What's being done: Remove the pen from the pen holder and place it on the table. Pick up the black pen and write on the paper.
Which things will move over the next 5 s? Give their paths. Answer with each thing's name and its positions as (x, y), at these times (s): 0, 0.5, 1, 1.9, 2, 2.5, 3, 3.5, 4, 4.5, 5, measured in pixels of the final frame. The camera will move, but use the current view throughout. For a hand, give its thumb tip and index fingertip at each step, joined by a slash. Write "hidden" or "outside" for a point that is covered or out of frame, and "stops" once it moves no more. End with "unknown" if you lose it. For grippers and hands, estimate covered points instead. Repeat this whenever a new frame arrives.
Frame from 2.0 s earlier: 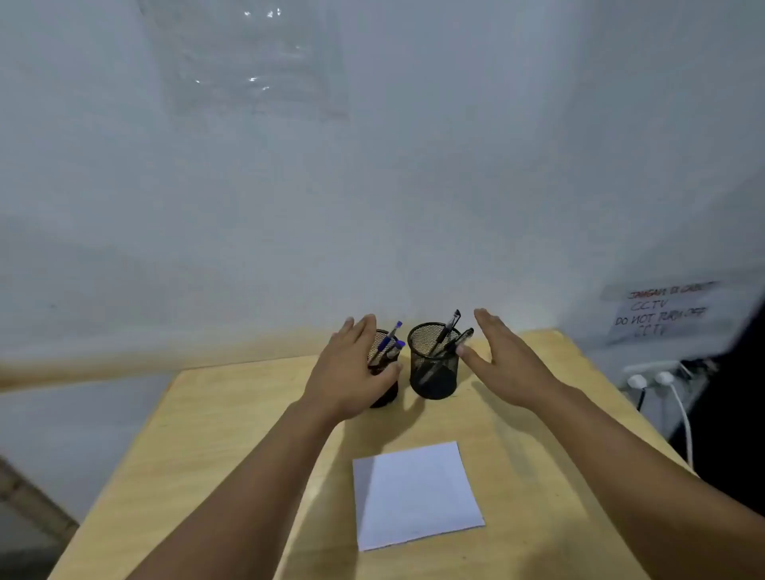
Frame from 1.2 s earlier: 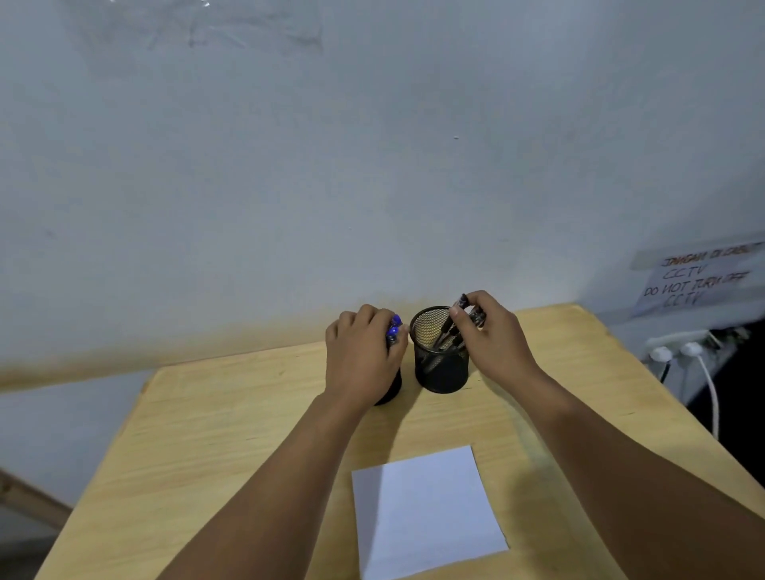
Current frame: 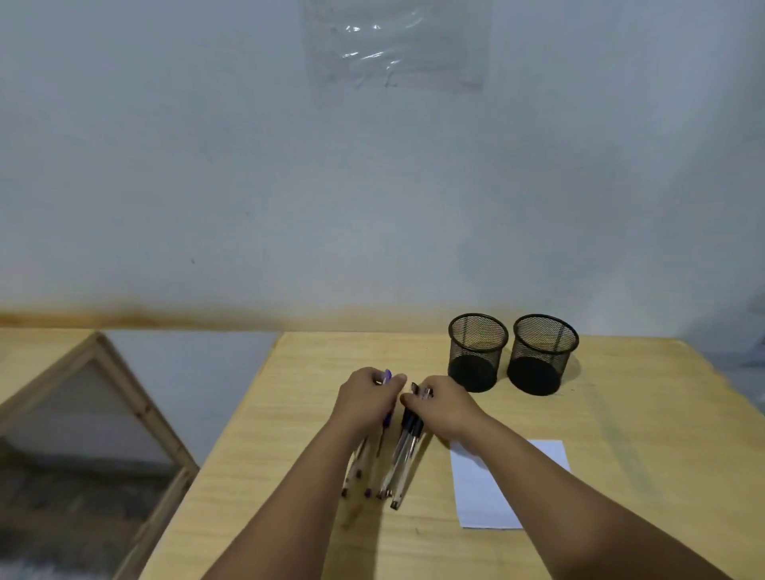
black gel pen: hidden (427, 459) (427, 455) (496, 434) (502, 436) (511, 443) (547, 453) (548, 455) (575, 428) (563, 428) (520, 419)
clear pen cap with black clip: hidden hidden hidden hidden hidden (473, 436) (459, 439) (432, 426) (423, 429) stops
left hand: (404, 371)/(393, 388) (375, 414)/(367, 392) (382, 447)/(376, 418) (468, 425)/(476, 405) (473, 423)/(480, 413) (480, 433)/(490, 431) (446, 441)/(461, 426) (429, 439)/(429, 443) (480, 504)/(464, 472) (477, 520)/(461, 481) (486, 520)/(465, 471)
right hand: (402, 390)/(416, 406) (425, 406)/(418, 401) (415, 446)/(428, 445) (534, 453)/(512, 448) (537, 449)/(518, 445) (497, 439)/(490, 434) (536, 430)/(517, 405) (541, 430)/(529, 412) (539, 435)/(531, 422) (534, 438)/(526, 433) (483, 436)/(486, 427)

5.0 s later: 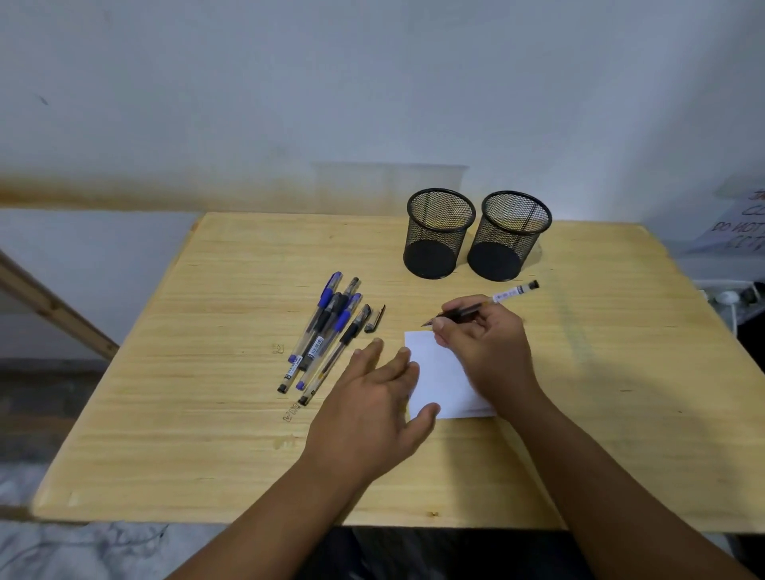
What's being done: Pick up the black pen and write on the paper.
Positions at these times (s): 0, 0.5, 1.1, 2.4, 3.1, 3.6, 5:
black gel pen: (482, 305) (467, 308) (462, 312) (463, 312) (462, 313) (467, 312) (468, 310)
left hand: (437, 404)/(418, 359) (425, 394)/(410, 368) stops
right hand: (440, 323)/(444, 314) (424, 314)/(432, 318) (419, 323)/(427, 324) stops

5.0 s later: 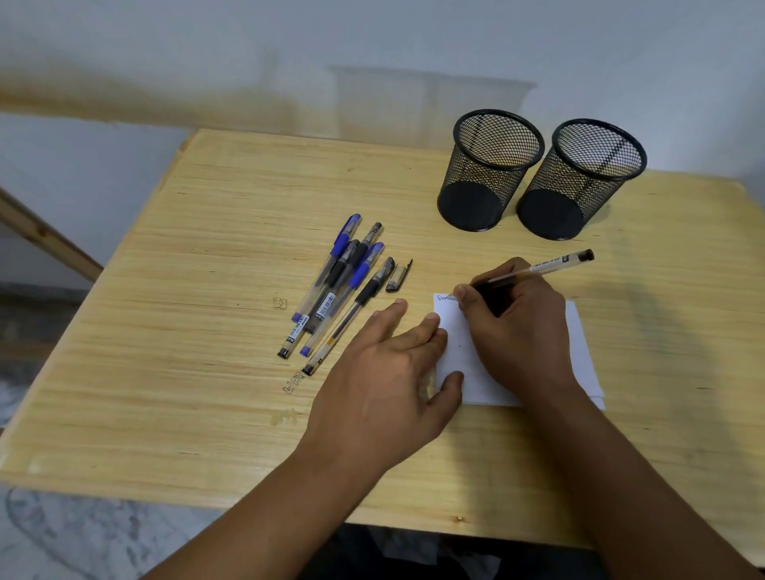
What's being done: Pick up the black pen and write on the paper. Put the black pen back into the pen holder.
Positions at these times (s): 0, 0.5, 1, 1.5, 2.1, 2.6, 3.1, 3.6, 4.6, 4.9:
black gel pen: (522, 275) (550, 273) (589, 273) (646, 323) (664, 325) (656, 319) (659, 320) (607, 106) (528, 148) (519, 160)
clear pen cap with black clip: (399, 276) (399, 276) (399, 276) (401, 278) (499, 307) (528, 307) (539, 311) hidden hidden (561, 138)
left hand: (453, 376)/(437, 335) (455, 374)/(437, 334) (462, 375)/(445, 327) (397, 288)/(387, 312) (490, 309)/(497, 297) (524, 315)/(537, 300) (535, 309)/(531, 295) (464, 214)/(431, 172) (424, 219)/(415, 184) (330, 327)/(339, 300)
right hand: (460, 283)/(471, 286) (486, 270)/(493, 278) (535, 268)/(527, 270) (591, 321)/(586, 323) (618, 325)/(618, 314) (605, 332)/(629, 316) (603, 327)/(610, 312) (642, 138)/(624, 138) (530, 135)/(521, 120) (409, 249)/(406, 234)

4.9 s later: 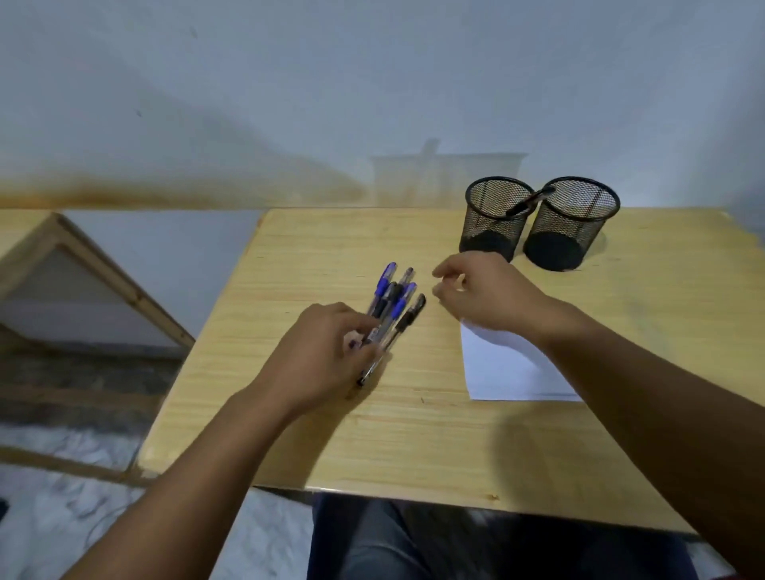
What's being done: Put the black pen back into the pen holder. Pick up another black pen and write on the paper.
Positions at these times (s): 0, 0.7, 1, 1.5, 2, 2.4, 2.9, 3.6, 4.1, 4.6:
black gel pen: (393, 340) (422, 312) (503, 301) (590, 337) (545, 319) (547, 377) (560, 371) (564, 316) (533, 299) (533, 294)
clear pen cap with black clip: (418, 304) (452, 271) (527, 243) (567, 269) (529, 301) (458, 302) (439, 293) (427, 301) stops
left hand: (379, 345)/(384, 326) (386, 368)/(390, 345) (472, 380)/(474, 356) (539, 299)/(549, 297) (527, 280)/(535, 285) (471, 277)/(458, 273) (447, 288)/(440, 287) (488, 377)/(462, 314) (486, 376)/(462, 313) (483, 378)/(459, 323)
right hand: (435, 285)/(432, 274) (448, 270)/(446, 257) (519, 264)/(526, 230) (571, 288)/(564, 287) (535, 308)/(536, 331) (542, 353)/(518, 327) (556, 345)/(539, 316) (520, 313)/(519, 296) (484, 309)/(491, 307) (486, 305)/(490, 307)

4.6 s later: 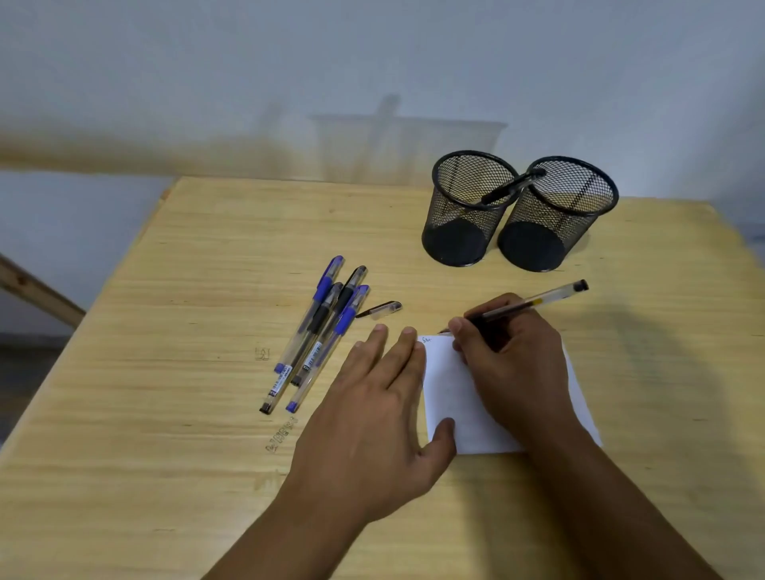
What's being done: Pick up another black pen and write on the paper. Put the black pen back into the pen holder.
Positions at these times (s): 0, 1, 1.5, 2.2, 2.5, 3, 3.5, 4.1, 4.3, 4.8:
black gel pen: (514, 309) (510, 313) (513, 314) (543, 307) (555, 313) (620, 367) (648, 376) (657, 378) (641, 380) (647, 391)
clear pen cap with black clip: (381, 310) (381, 310) (381, 310) (381, 310) (381, 310) (391, 308) (452, 304) (491, 326) (507, 338) (543, 348)
left hand: (449, 418)/(421, 340) (448, 419)/(420, 344) (450, 419)/(424, 340) (451, 417)/(423, 335) (456, 416)/(426, 332) (388, 313)/(388, 318) (452, 302)/(471, 269) (498, 320)/(485, 301) (510, 333)/(504, 320) (531, 354)/(523, 331)
right hand: (455, 319)/(460, 321) (447, 325)/(455, 326) (448, 327)/(460, 327) (479, 310)/(483, 315) (491, 316)/(497, 316) (550, 374)/(559, 368) (570, 390)/(598, 375) (578, 381)/(600, 362) (566, 379)/(586, 359) (568, 380)/(617, 362)

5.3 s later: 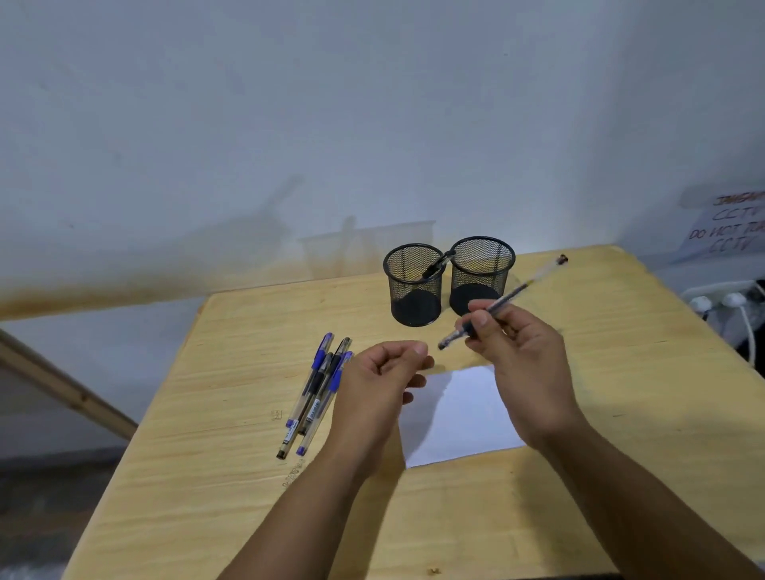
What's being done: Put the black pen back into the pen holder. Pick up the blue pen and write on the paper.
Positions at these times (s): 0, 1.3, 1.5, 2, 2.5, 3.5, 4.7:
black gel pen: (503, 301) (435, 271) stops
blue gel pen: (324, 404) (324, 404) (324, 404) (311, 397) (353, 373) (402, 386) (450, 435)
clear pen cap with black clip: (451, 340) (449, 264) (449, 256) stops
clear pen cap with blue clip: hidden hidden (338, 361) (339, 362) (380, 322) (396, 370) (361, 376)
left hand: (421, 347)/(424, 347) (390, 347)/(383, 325) (346, 410)/(350, 392) (311, 447)/(320, 443) (361, 437)/(368, 419) (404, 366)/(409, 364) (369, 367)/(363, 359)
right hand: (475, 313)/(467, 304) (433, 276)/(422, 260) (386, 330)/(374, 322) (352, 359)/(343, 350) (382, 333)/(387, 310) (409, 385)/(407, 383) (444, 404)/(438, 372)

